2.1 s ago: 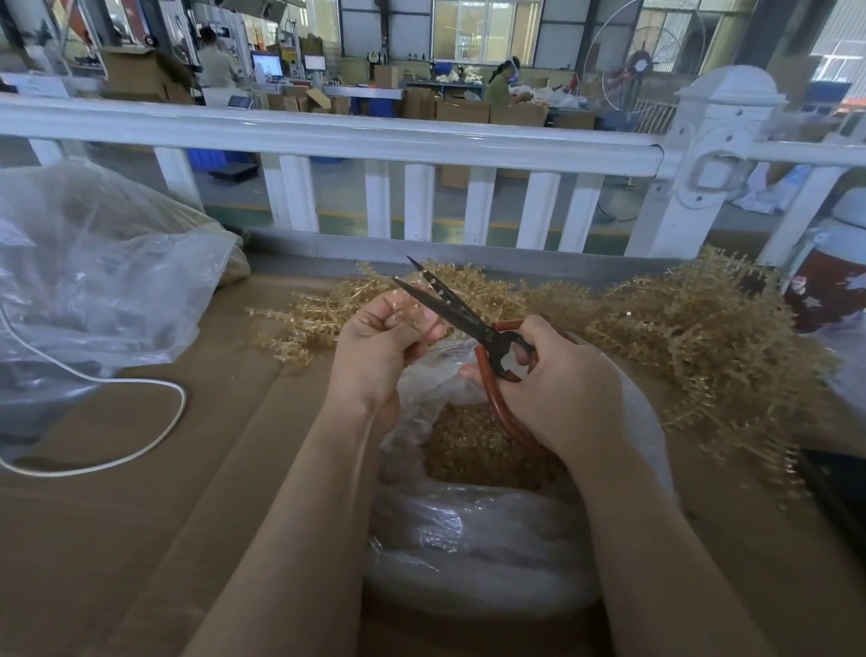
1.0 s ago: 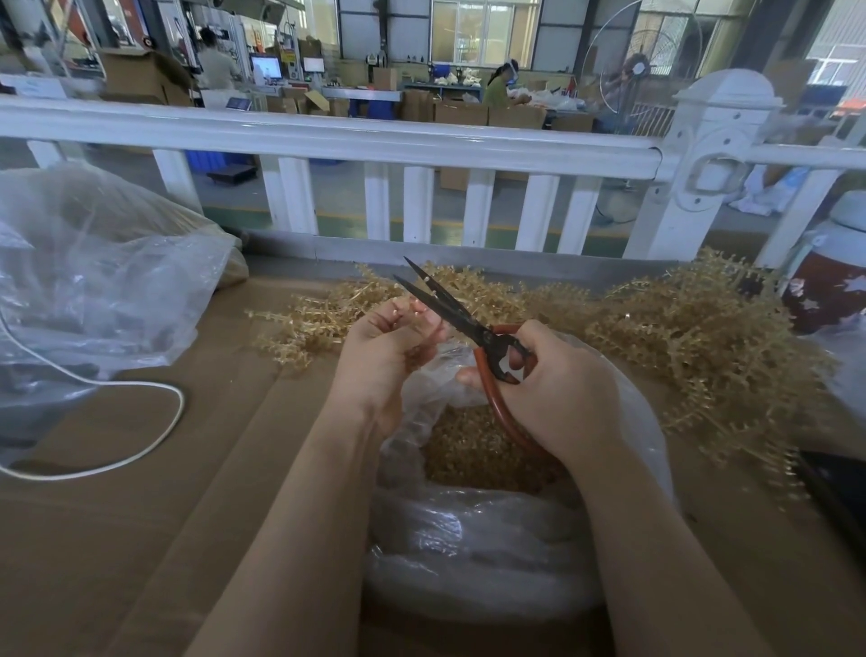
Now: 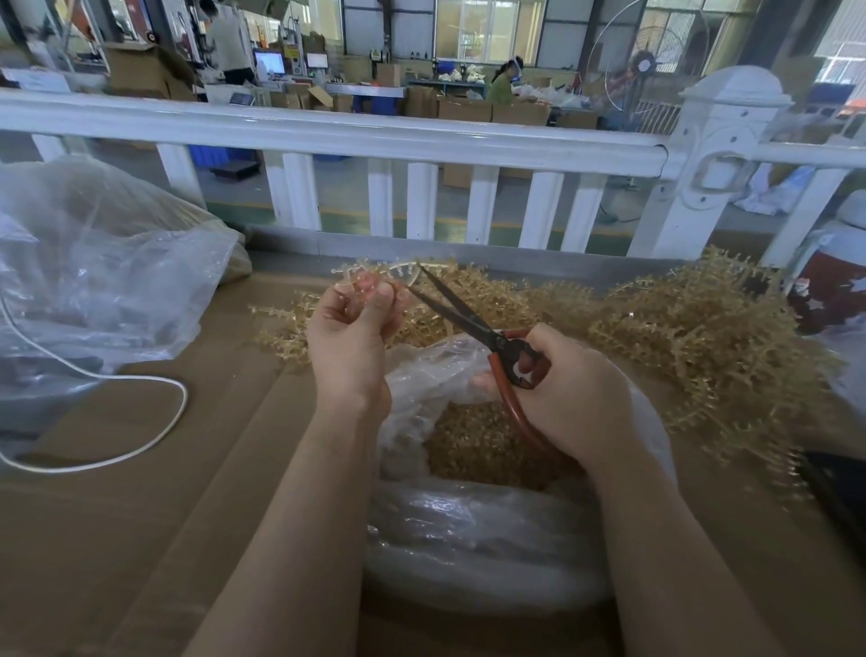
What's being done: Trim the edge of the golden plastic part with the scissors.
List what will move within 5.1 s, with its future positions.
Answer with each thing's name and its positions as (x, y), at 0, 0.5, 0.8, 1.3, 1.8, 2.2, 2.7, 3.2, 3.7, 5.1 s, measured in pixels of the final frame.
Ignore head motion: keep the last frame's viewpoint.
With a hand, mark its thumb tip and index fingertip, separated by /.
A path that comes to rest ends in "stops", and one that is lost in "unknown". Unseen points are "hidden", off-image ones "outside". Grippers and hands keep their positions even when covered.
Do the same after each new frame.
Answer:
red-handled scissors: (503, 347) (524, 308) (534, 303) (523, 307) (500, 340) stops
golden plastic sprig: (388, 275) (455, 308) (463, 310) (462, 323) (442, 334) (446, 328) (449, 324) (448, 317) stops
left hand: (390, 289)/(383, 287) (471, 320)/(461, 311) (483, 322)/(466, 317) (455, 317)/(463, 324) (440, 320)/(440, 327) (442, 321)/(450, 322) (441, 312)/(448, 314) (437, 311)/(444, 310) (446, 306)/(448, 316) (451, 315)/(459, 314)
right hand: (475, 371)/(517, 369) (480, 345)/(499, 323) (486, 340)/(512, 323) (480, 341)/(516, 332) (461, 378)/(511, 346) (464, 375)/(512, 353) (466, 364)/(517, 354) stops

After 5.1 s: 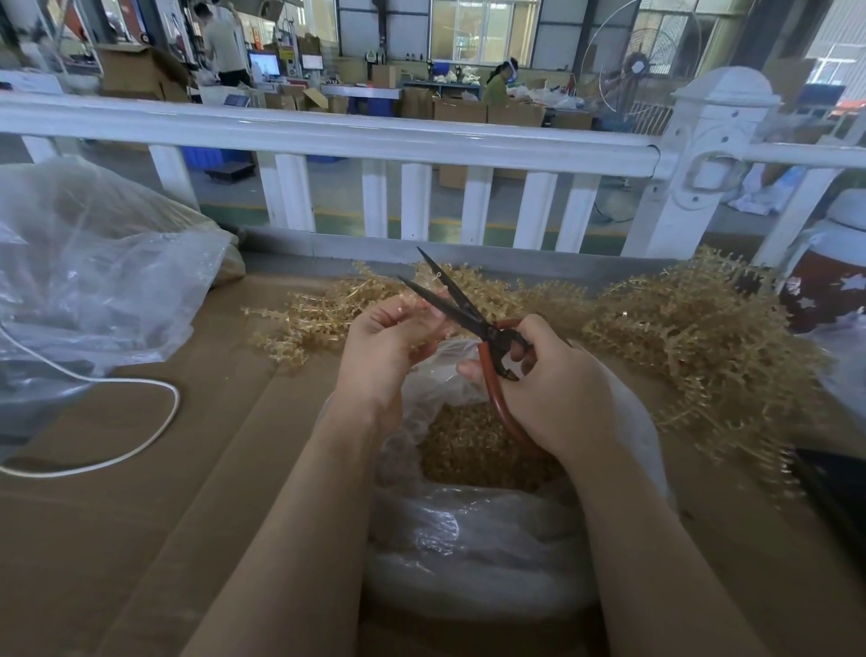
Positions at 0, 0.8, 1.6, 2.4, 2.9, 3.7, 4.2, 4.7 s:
red-handled scissors: (492, 337) (492, 336) (494, 334) (520, 309) (543, 294) (569, 292) (566, 288) (509, 308)
golden plastic sprig: (442, 312) (434, 317) (440, 320) (455, 324) (482, 326) (486, 316) (483, 318) (474, 331)
left hand: (444, 314)/(452, 313) (434, 298)/(449, 297) (437, 301)/(458, 291) (428, 304)/(439, 311) (456, 312)/(452, 304) (463, 333)/(480, 332) (452, 317)/(455, 315) (477, 326)/(466, 331)
right hand: (461, 364)/(511, 356) (461, 363)/(510, 357) (463, 362)/(522, 364) (490, 327)/(526, 344) (498, 324)/(519, 322) (521, 305)/(544, 322) (522, 306)/(551, 311) (466, 331)/(483, 333)

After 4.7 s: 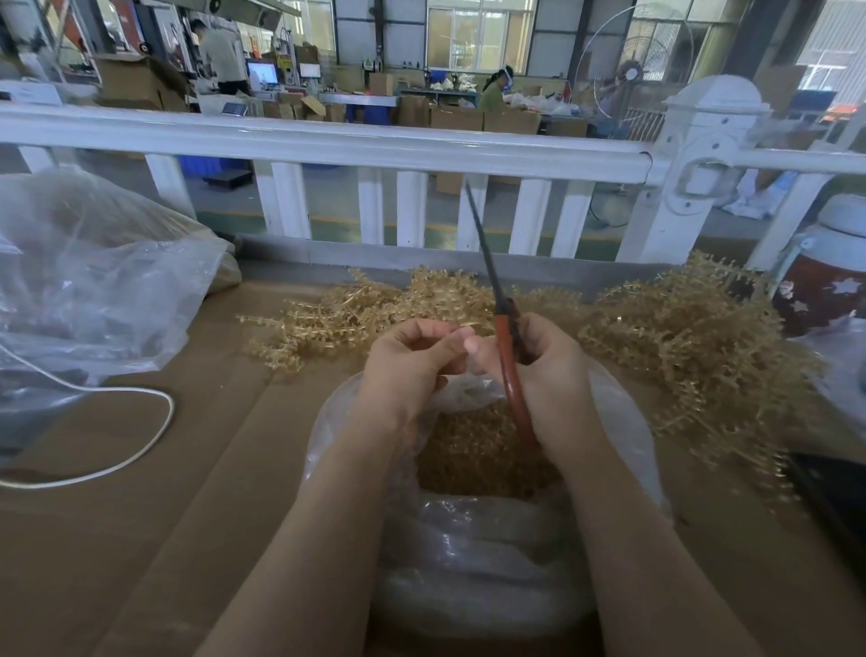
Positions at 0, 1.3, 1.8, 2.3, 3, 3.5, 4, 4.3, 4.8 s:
red-handled scissors: (505, 316) (517, 304) (492, 333) (489, 338) (485, 344) stops
golden plastic sprig: (471, 339) (470, 341) (446, 321) (419, 304) (426, 312) (427, 317) stops
left hand: (473, 334)/(463, 338) (471, 343)/(471, 350) (437, 312)/(447, 321) (409, 301)/(427, 303) (421, 310)/(432, 319) (424, 317)/(437, 323) (423, 323)/(447, 327) (422, 326)/(441, 329) (425, 321)/(440, 325)
right hand: (463, 339)/(479, 341) (467, 346)/(493, 335) (456, 362)/(501, 345) (455, 367)/(505, 354) (455, 374)/(511, 368) (456, 378)/(506, 364) (459, 376)/(509, 363) (458, 377)/(509, 366) (459, 377)/(518, 375)

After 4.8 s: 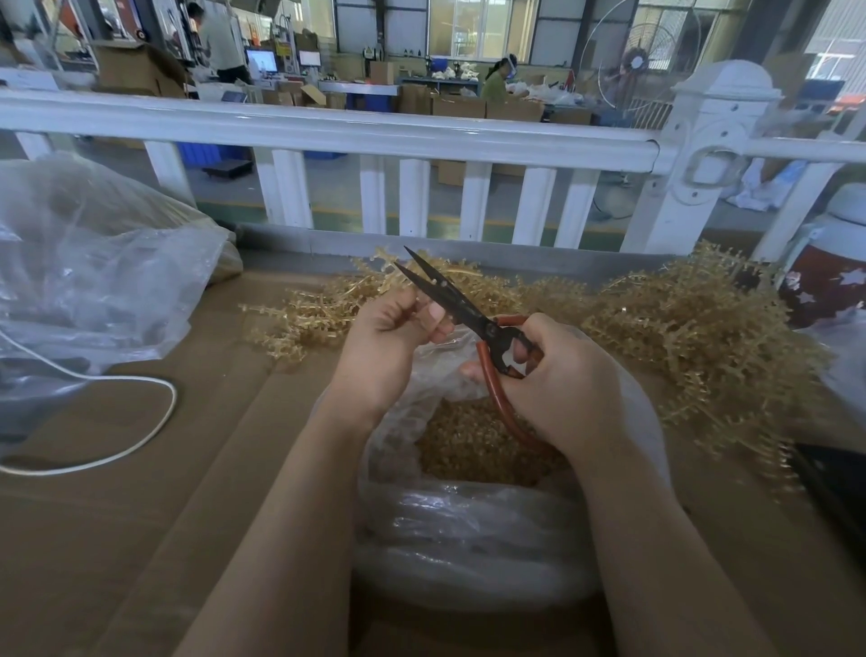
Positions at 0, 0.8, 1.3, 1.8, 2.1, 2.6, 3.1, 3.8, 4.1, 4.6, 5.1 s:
red-handled scissors: (494, 335) (495, 333) (507, 310) (520, 300) (513, 300) (504, 308) (492, 331) stops
golden plastic sprig: (437, 306) (446, 312) (467, 318) (483, 328) (460, 320) (446, 305) (432, 305) (439, 303) (441, 304) (440, 310) (435, 309)
left hand: (429, 310)/(443, 314) (444, 319)/(463, 318) (463, 328)/(481, 332) (477, 337)/(491, 340) (458, 304)/(449, 328) (441, 303)/(447, 308) (425, 304)/(438, 299) (435, 304)/(447, 306) (438, 307)/(446, 315) (424, 300)/(433, 301) (416, 293)/(431, 299)
right hand: (463, 366)/(522, 365) (463, 363)/(516, 347) (470, 337)/(498, 346) (483, 340)/(499, 327) (478, 336)/(495, 314) (460, 341)/(491, 329) (455, 363)/(501, 341) (458, 354)/(518, 348) (457, 356)/(512, 347) (466, 359)/(518, 353) (459, 354)/(524, 356)

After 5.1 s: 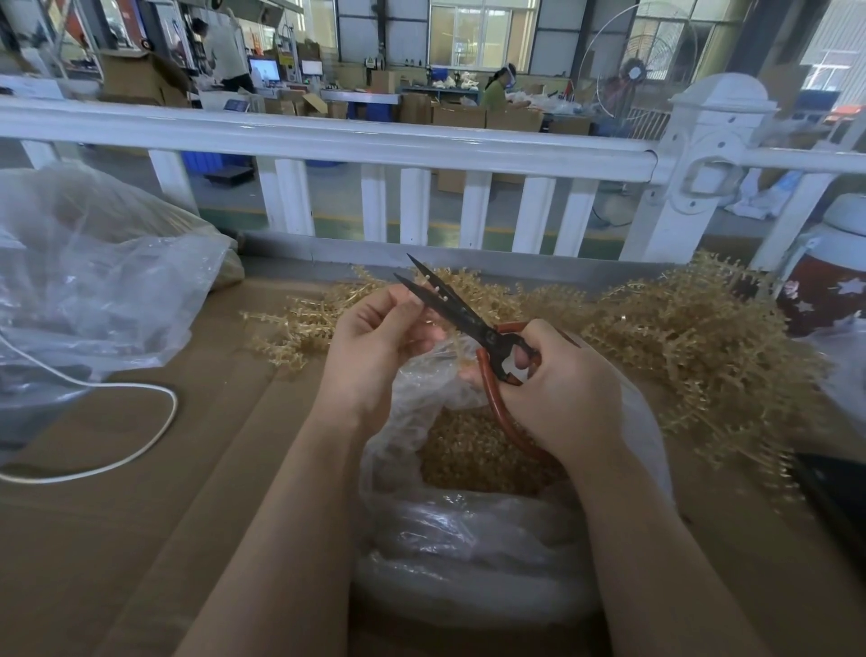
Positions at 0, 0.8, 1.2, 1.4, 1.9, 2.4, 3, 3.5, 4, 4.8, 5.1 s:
red-handled scissors: (495, 343) (496, 342) (494, 341) (496, 340) (493, 341) (505, 325) (531, 300) (521, 304) (549, 290) (538, 290) (538, 291)
golden plastic sprig: (437, 317) (443, 322) (443, 323) (444, 323) (444, 327) (438, 316) (470, 339) (483, 352) (489, 339) (479, 300) (470, 318)
left hand: (418, 302)/(433, 307) (430, 307)/(439, 313) (430, 309)/(437, 312) (433, 310)/(447, 311) (439, 309)/(459, 304) (425, 302)/(435, 306) (459, 324)/(469, 324) (480, 368)/(482, 362) (468, 349)/(475, 351) (462, 301)/(421, 312) (498, 332)/(479, 350)
right hand: (461, 363)/(526, 365) (479, 354)/(530, 368) (486, 353)/(527, 368) (478, 356)/(526, 368) (473, 357)/(524, 371) (490, 342)/(518, 364) (477, 357)/(503, 336) (477, 362)/(501, 336) (501, 327)/(529, 311) (482, 343)/(510, 325) (481, 340)/(510, 326)

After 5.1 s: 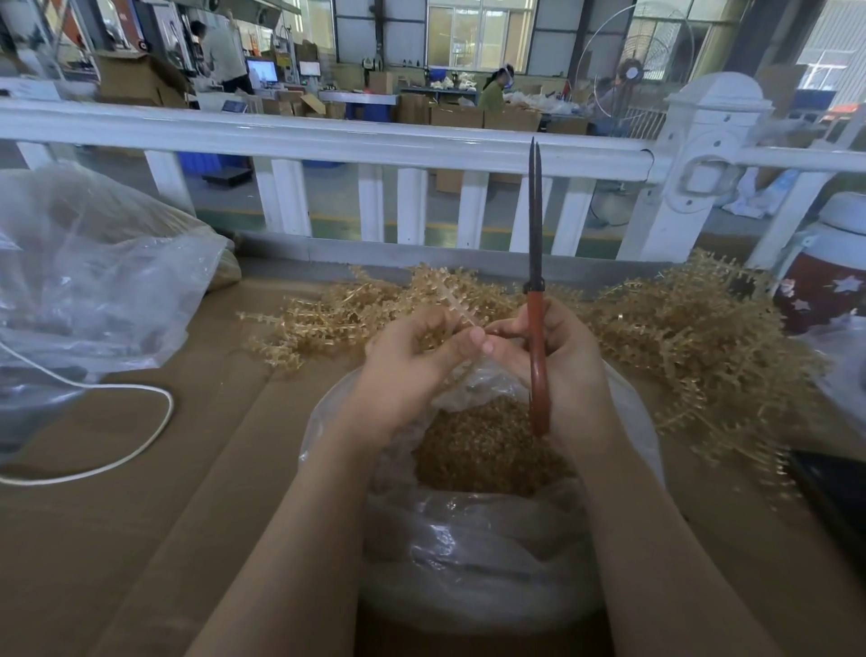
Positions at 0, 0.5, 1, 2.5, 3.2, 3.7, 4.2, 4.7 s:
red-handled scissors: (534, 290) (538, 290) (528, 300) (489, 345) stops
golden plastic sprig: (467, 317) (472, 337) (442, 329) (419, 323) (424, 325) (429, 328) (429, 328) (439, 337)
left hand: (495, 331)/(476, 349) (478, 343)/(482, 354) (464, 318)/(454, 340) (420, 316)/(438, 319) (419, 314)/(421, 329) (432, 318)/(434, 333) (431, 317)/(425, 335) (449, 329)/(449, 341)
right hand: (478, 339)/(507, 325) (480, 339)/(512, 320) (477, 331)/(513, 326) (452, 385)/(496, 359) (461, 377)/(516, 372) (463, 375)/(516, 366) (463, 375)/(514, 365) (467, 374)/(524, 369)

